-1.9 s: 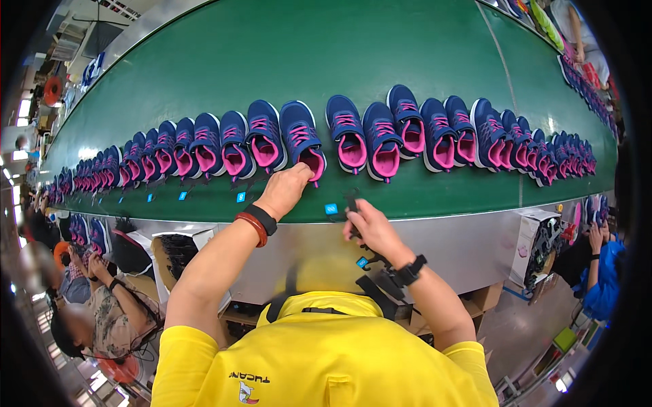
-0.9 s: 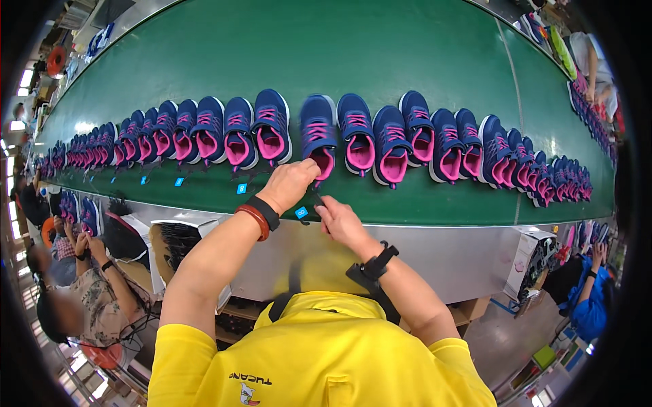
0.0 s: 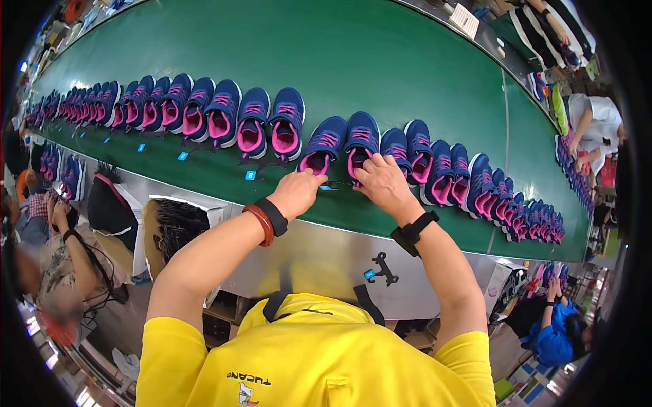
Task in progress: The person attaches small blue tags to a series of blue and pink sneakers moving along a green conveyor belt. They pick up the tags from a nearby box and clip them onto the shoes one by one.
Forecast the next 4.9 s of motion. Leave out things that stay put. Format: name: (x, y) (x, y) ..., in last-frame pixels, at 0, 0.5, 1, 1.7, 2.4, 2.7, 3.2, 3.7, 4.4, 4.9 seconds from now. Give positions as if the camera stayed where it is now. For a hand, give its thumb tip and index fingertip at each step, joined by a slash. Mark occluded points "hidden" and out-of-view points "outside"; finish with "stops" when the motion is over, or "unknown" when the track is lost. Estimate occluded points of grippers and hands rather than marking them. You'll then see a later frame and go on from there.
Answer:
navy and pink sneaker: (362, 144) (351, 141) (346, 146) stops
navy and pink sneaker: (394, 151) (394, 151) (398, 162) (383, 159) (387, 161) (383, 161) (388, 159) hidden hidden hidden
black hanger clip with blue tag: (334, 186) (324, 186) (320, 194) stops
black hanger clip with blue tag: (381, 270) (381, 270) (381, 270) (418, 216) (417, 207) (417, 206) (416, 213) hidden hidden hidden
left hand: (310, 186)/(324, 179) (303, 187)/(330, 174) (368, 198)/(384, 188) (365, 196)/(370, 191) (362, 200)/(379, 189) (365, 198)/(378, 190) (373, 202)/(390, 192) (375, 283)/(383, 270) (257, 319)/(248, 312) (240, 282)/(220, 283)
right hand: (358, 187)/(361, 177) (356, 178)/(354, 164) (391, 277)/(401, 241) (374, 227)/(375, 232) (413, 187)/(414, 180) (409, 196)/(413, 188) (413, 192)/(408, 185) (369, 266)/(368, 263) (280, 311)/(275, 306) (243, 280)/(242, 261)

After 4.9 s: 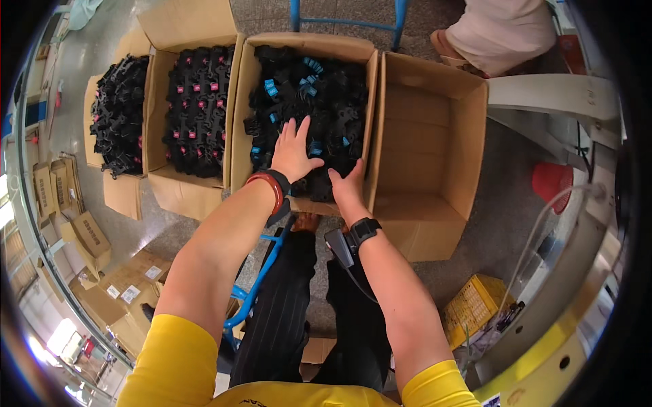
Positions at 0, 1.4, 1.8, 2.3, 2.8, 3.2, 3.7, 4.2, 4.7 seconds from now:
large bundle of black hanger clips: (304, 163) (302, 154) (270, 162) outside (507, 368) (496, 368) (487, 389) (497, 378) (497, 378)
small bundle of black hanger clips: hidden (324, 163) (304, 195) outside (487, 395) (465, 399) outside outside outside
left hand: (317, 165)/(303, 117) (301, 165)/(303, 130) (251, 216)/(256, 127) outside (510, 392)/(528, 359) (499, 392)/(519, 361) (493, 406)/(510, 392) outside outside
right hand: (325, 169)/(356, 158) (314, 163)/(328, 130) (297, 213)/(325, 133) unknown

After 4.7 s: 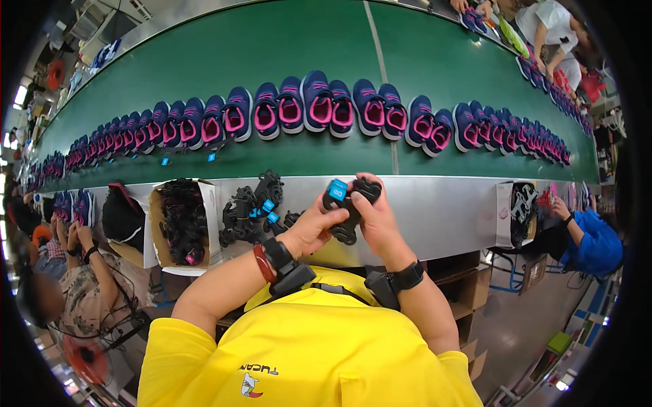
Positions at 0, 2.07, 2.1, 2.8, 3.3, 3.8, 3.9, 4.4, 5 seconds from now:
small bundle of black hanger clips: (348, 203) (434, 236) (439, 235) (454, 239) (456, 240) (454, 230) (456, 227) (454, 229) (459, 234)
left hand: (346, 212)/(347, 191) (425, 258)/(429, 237) (432, 255)/(436, 233) (444, 255)/(450, 231) (442, 254)/(458, 234) (447, 247)/(449, 224) (448, 244)/(448, 221) (452, 239)/(444, 236) (458, 243)/(453, 240)
right hand: (350, 195)/(355, 178) (436, 258)/(431, 260) (440, 256)/(436, 260) (461, 254)/(456, 258) (460, 250)/(454, 257) (464, 247)/(456, 241) (461, 249)/(453, 241) (463, 251)/(463, 250) (469, 254)/(467, 253)

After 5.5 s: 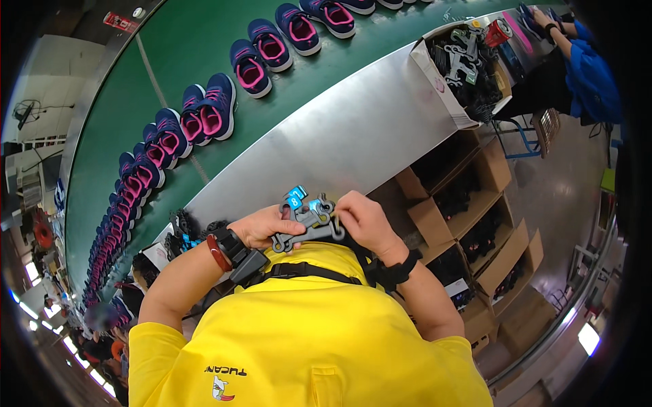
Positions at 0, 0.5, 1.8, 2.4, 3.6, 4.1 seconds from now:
small bundle of black hanger clips: (308, 217) (318, 203) (275, 180) (242, 170) stops
black hanger clip with blue tag: hidden hidden hidden hidden (142, 233) (137, 219)
left hand: (305, 228)/(315, 215) (314, 216)/(317, 191) (312, 198)/(279, 173) (134, 230)/(131, 224) (134, 228)/(133, 214) (134, 231)/(137, 221)
right hand: (338, 211)/(340, 209) (352, 207)/(357, 205) (290, 158)/(292, 157) (280, 138)/(286, 138) (136, 227)/(141, 233) (142, 208)/(139, 204)

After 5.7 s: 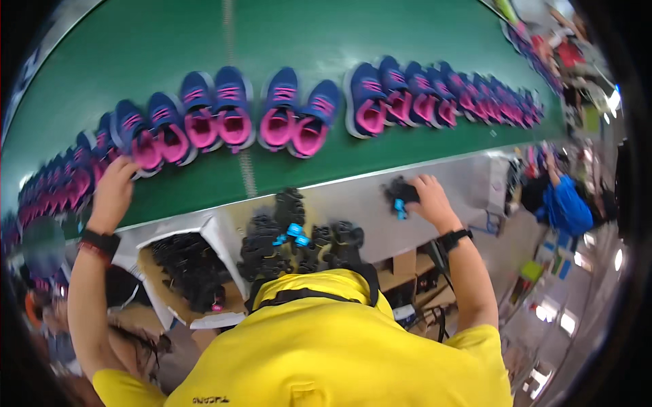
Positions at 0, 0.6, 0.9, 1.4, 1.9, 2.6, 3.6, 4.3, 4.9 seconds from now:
navy and pink sneaker: (137, 135) (131, 136) (133, 135) (134, 139) (135, 139) (140, 143) hidden (106, 155) (106, 155)
navy and pink sneaker: (170, 128) (170, 128) (170, 128) (170, 128) (158, 131) (160, 130) hidden (124, 148) (124, 148)
navy and pink sneaker: (201, 110) (201, 110) (201, 110) (201, 110) (201, 110) (201, 110) (201, 110) (152, 120) (145, 124)
black hanger clip with blue tag: hidden (352, 183) (177, 188) (166, 200) (155, 194) (162, 183) hidden hidden hidden
black hanger clip with blue tag: hidden hidden hidden hidden hidden hidden hidden (297, 175) (151, 183)
left hand: (124, 181)/(134, 166) (148, 174)/(149, 167) (147, 176)/(148, 171) (146, 179)/(146, 172) (144, 198)/(150, 180) (141, 199)/(147, 188) (166, 169)/(176, 148) (156, 159)/(163, 144) (157, 162)/(160, 151)
right hand: (412, 205)/(411, 184) (359, 186)/(360, 180) (183, 185)/(188, 186) (170, 198)/(171, 204) (182, 158)/(176, 154) (180, 171)/(175, 166) (423, 207)/(420, 186) (323, 163)/(322, 162) (174, 176)/(178, 174)

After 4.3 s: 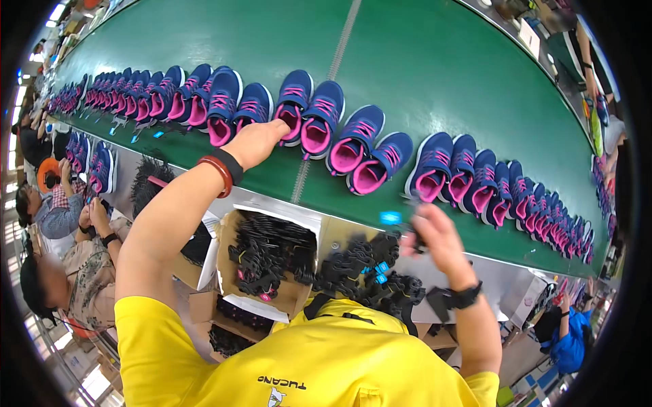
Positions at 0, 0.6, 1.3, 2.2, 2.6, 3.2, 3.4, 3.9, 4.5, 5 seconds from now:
navy and pink sneaker: (292, 106) (284, 105) (281, 104) (269, 113) (261, 114) (253, 103) stops
navy and pink sneaker: (322, 119) (322, 119) (322, 119) (313, 109) (302, 108) (282, 106) stops
navy and pink sneaker: (356, 139) (356, 139) (356, 139) (356, 139) (356, 139) (356, 139) (356, 139) (356, 139) (318, 121) (310, 119)
navy and pink sneaker: (381, 163) (381, 163) (381, 163) (381, 163) (381, 163) (381, 163) (354, 154) (346, 141) stops
black hanger clip with blue tag: (405, 224) (278, 161) (266, 163) (271, 148) (262, 150) (244, 157) stops
black hanger clip with blue tag: hidden hidden hidden hidden hidden hidden hidden hidden (349, 205) (305, 188)
left hand: (275, 139)/(288, 130) (274, 142)/(281, 134) (269, 138)/(289, 129) (253, 156)/(270, 150) (246, 158)/(265, 149) (251, 149)/(275, 139) (290, 183)/(313, 158) (324, 182)/(327, 155) (299, 158)/(304, 150) (298, 163)/(304, 156)
right hand: (416, 222)/(414, 220) (288, 163)/(290, 164) (277, 166)/(271, 167) (305, 154)/(311, 144) (296, 145)/(299, 144) (430, 181)/(432, 174) (487, 265)/(491, 260) (478, 291)/(483, 283) (366, 213)/(363, 193) (314, 196)/(315, 179)

